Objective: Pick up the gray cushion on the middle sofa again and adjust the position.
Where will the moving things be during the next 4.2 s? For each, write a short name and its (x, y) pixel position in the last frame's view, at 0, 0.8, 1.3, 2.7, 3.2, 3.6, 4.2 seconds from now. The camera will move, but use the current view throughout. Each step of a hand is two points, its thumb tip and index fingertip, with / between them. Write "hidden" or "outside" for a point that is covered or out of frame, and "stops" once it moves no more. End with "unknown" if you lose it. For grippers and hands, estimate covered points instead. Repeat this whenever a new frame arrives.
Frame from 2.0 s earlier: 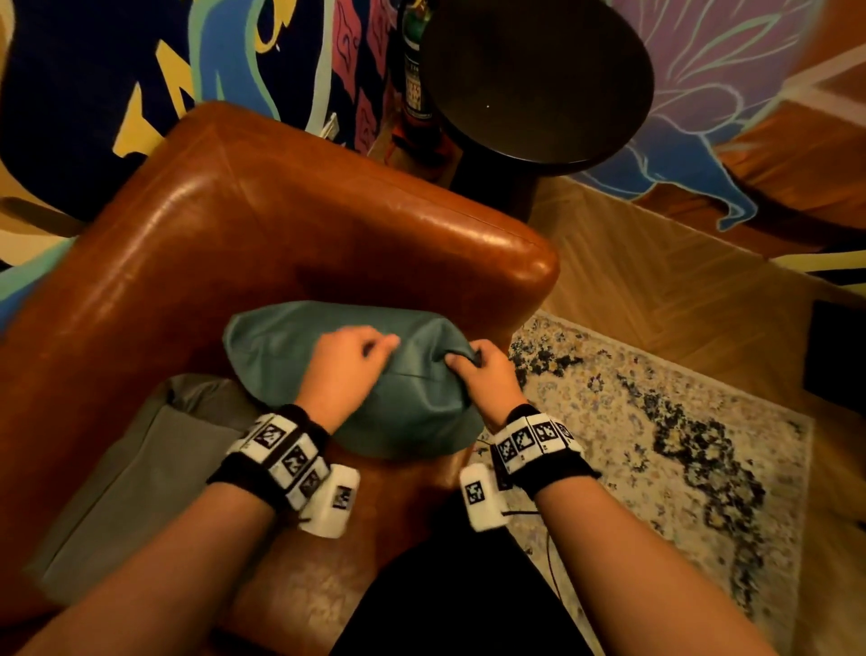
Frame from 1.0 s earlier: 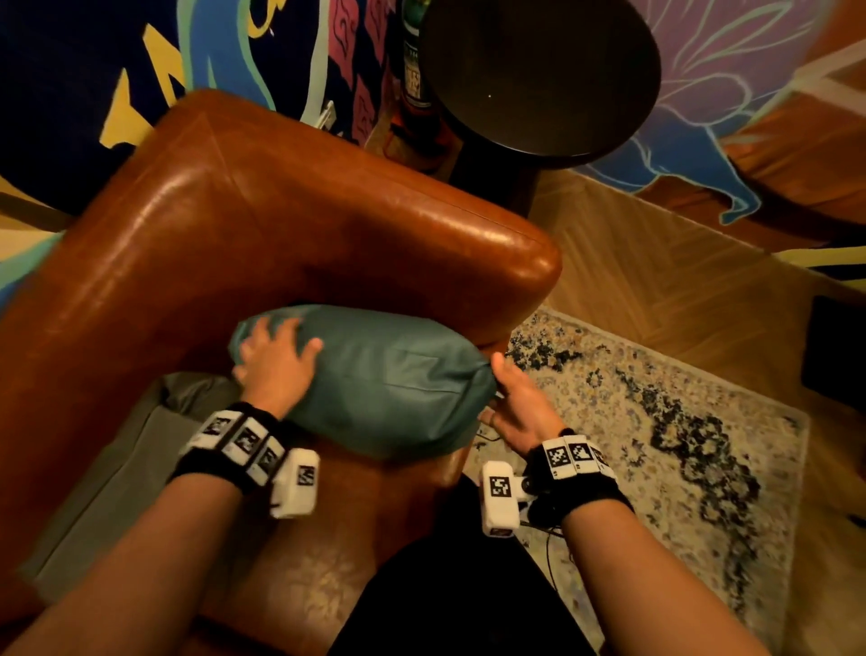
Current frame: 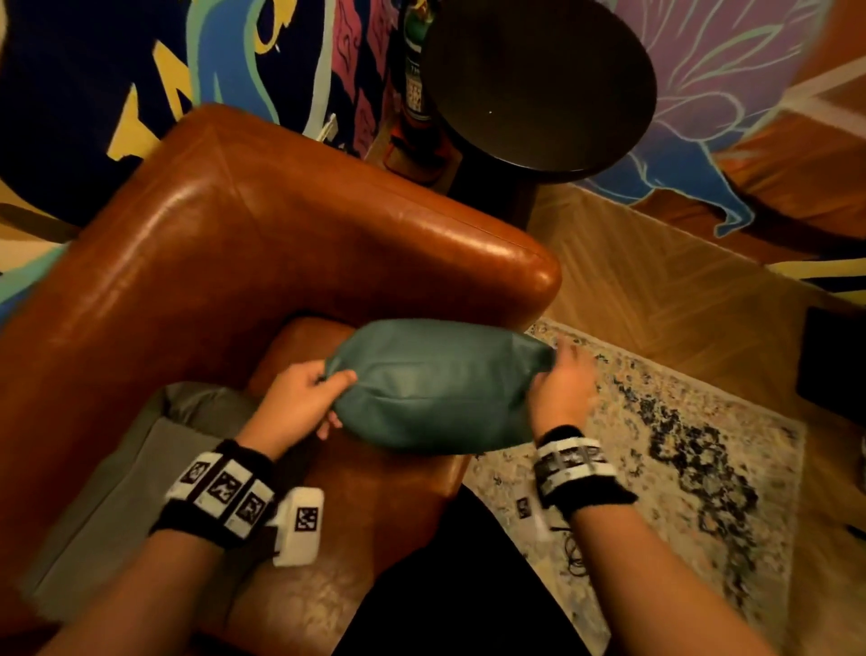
green cushion: (440, 385) (420, 382) (417, 378) (389, 361) (384, 336) (335, 335) (393, 349)
left hand: (362, 370)/(347, 395) (322, 345)/(304, 376) (305, 331)/(300, 364) (287, 320)/(273, 331) (283, 251)/(281, 261) (452, 319)/(437, 318) (287, 278)/(282, 297)
right hand: (544, 375)/(550, 345) (512, 382)/(538, 374) (539, 362)/(540, 368) (501, 390)/(500, 398) (521, 388)/(520, 398) (426, 360)/(442, 335) (502, 344)/(493, 362)

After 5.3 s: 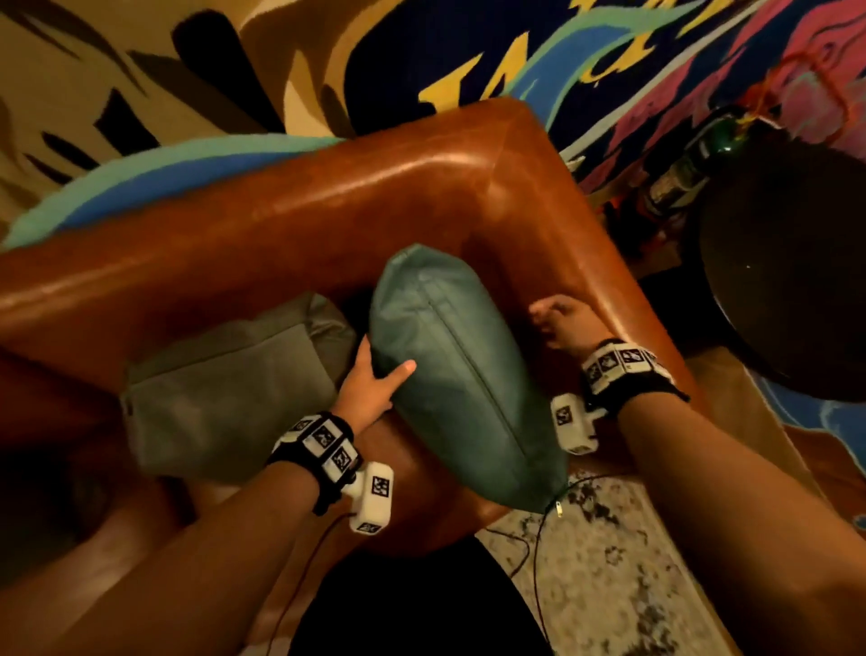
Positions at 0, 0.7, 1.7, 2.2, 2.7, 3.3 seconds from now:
green cushion: (464, 376) (453, 354) (467, 361) (482, 376) (476, 375) (465, 372)
left hand: (412, 360)/(378, 330) (414, 370)/(397, 358) (470, 312)/(476, 280) (429, 258)/(420, 260) (425, 269)/(425, 275) (424, 264)/(406, 261)
right hand: (542, 313)/(529, 313) (523, 368)/(510, 358) (497, 449)/(527, 421) (560, 471)/(557, 471) (533, 486)/(539, 478) (534, 472)/(544, 477)

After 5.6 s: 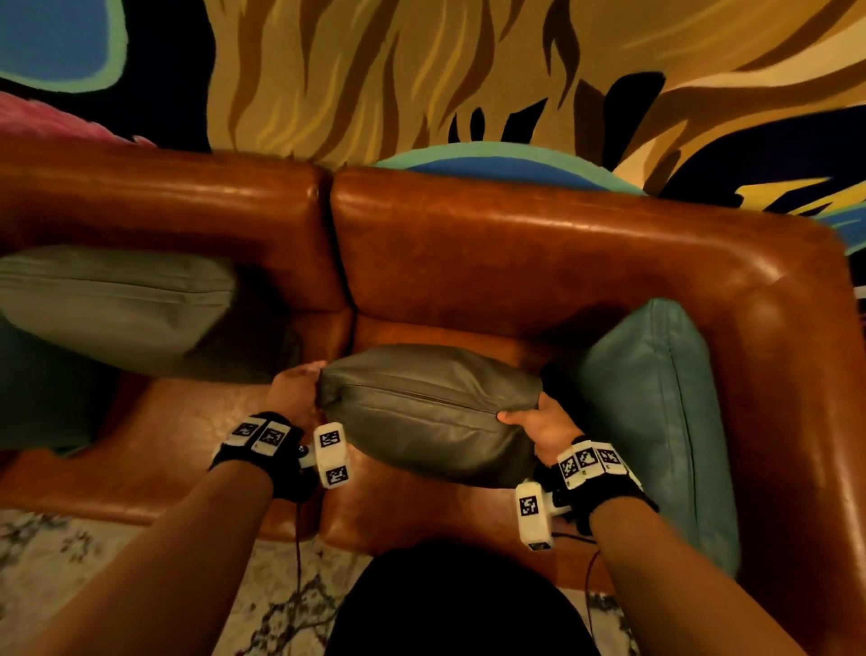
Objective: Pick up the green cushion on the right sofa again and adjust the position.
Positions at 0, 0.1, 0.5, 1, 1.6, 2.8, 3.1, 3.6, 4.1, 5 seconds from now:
gray cushion: (430, 413) (427, 416) (409, 410) (398, 401) (415, 409) (423, 377) (428, 377) (419, 365) (472, 384) (454, 366)
left hand: (326, 366)/(331, 362) (324, 363)/(333, 361) (331, 359)/(322, 341) (305, 355)/(298, 343) (302, 359)/(295, 358) (278, 326)/(292, 330) (272, 306)/(305, 322) (259, 299)/(286, 315) (364, 357)/(372, 378) (344, 307)/(339, 338)

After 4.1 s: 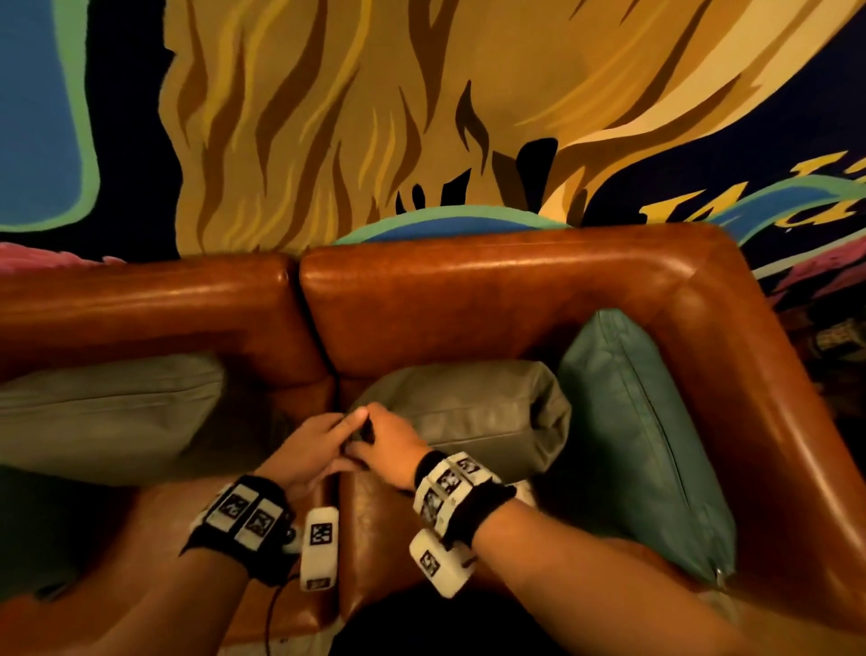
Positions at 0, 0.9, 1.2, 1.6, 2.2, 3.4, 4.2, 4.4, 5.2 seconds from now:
gray cushion: (463, 417) (442, 407) (453, 412) (491, 417) (411, 428) (439, 420) (417, 416) (411, 411) (445, 398)
left hand: (361, 415)/(371, 433) (333, 373)/(333, 404) (321, 373)/(328, 396) (381, 384)/(387, 400) (277, 390)/(293, 413) (314, 372)/(314, 398) (377, 400)/(366, 397) (324, 408)/(308, 416) (338, 374)/(337, 385)
right hand: (352, 446)/(357, 429) (556, 354)/(548, 387) (582, 359)/(585, 395) (392, 401)/(389, 372) (530, 364)/(530, 379) (560, 379)/(566, 408) (505, 400)/(504, 396) (512, 379)/(507, 388) (572, 361)/(561, 373)

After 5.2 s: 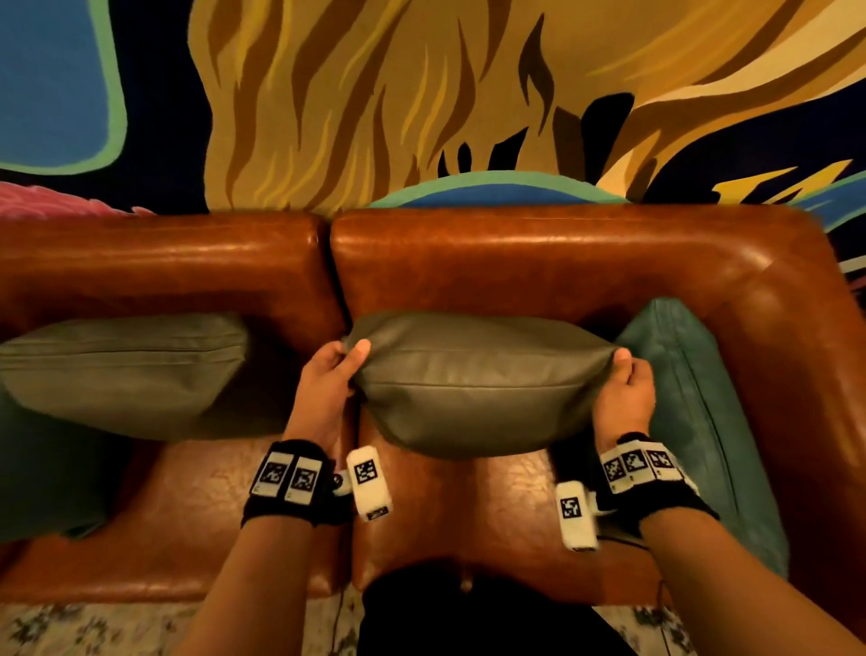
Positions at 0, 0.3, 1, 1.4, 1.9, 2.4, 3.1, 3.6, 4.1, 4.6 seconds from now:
gray cushion: (480, 383) (474, 406) (454, 420) (473, 415) (471, 418) (530, 431) (466, 430) (478, 427) (415, 442) (447, 422)
left hand: (368, 347)/(366, 359) (370, 373)/(359, 394) (353, 401)/(345, 399) (353, 365)/(338, 384) (346, 391)/(349, 403) (395, 389)/(400, 411) (344, 392)/(351, 423) (177, 367)/(198, 402) (305, 437)/(297, 449) (328, 411)/(336, 409)
right hand: (626, 353)/(610, 365) (587, 367)/(588, 395) (552, 401)/(562, 418) (596, 365)/(605, 390) (594, 370)/(602, 394) (476, 393)/(488, 351) (570, 390)/(596, 387) (612, 356)/(604, 384) (424, 436)/(423, 420) (565, 388)/(578, 392)

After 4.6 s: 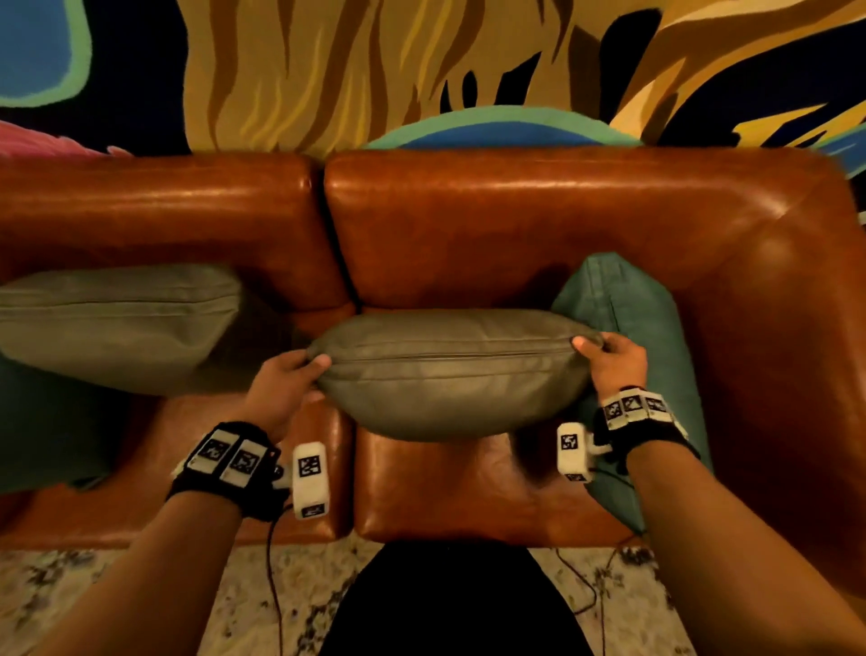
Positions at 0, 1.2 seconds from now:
gray cushion: (449, 372) (504, 323)
left hand: (328, 361)/(336, 360) (388, 307)/(387, 309)
right hand: (570, 338)/(582, 343) (633, 301)/(644, 299)

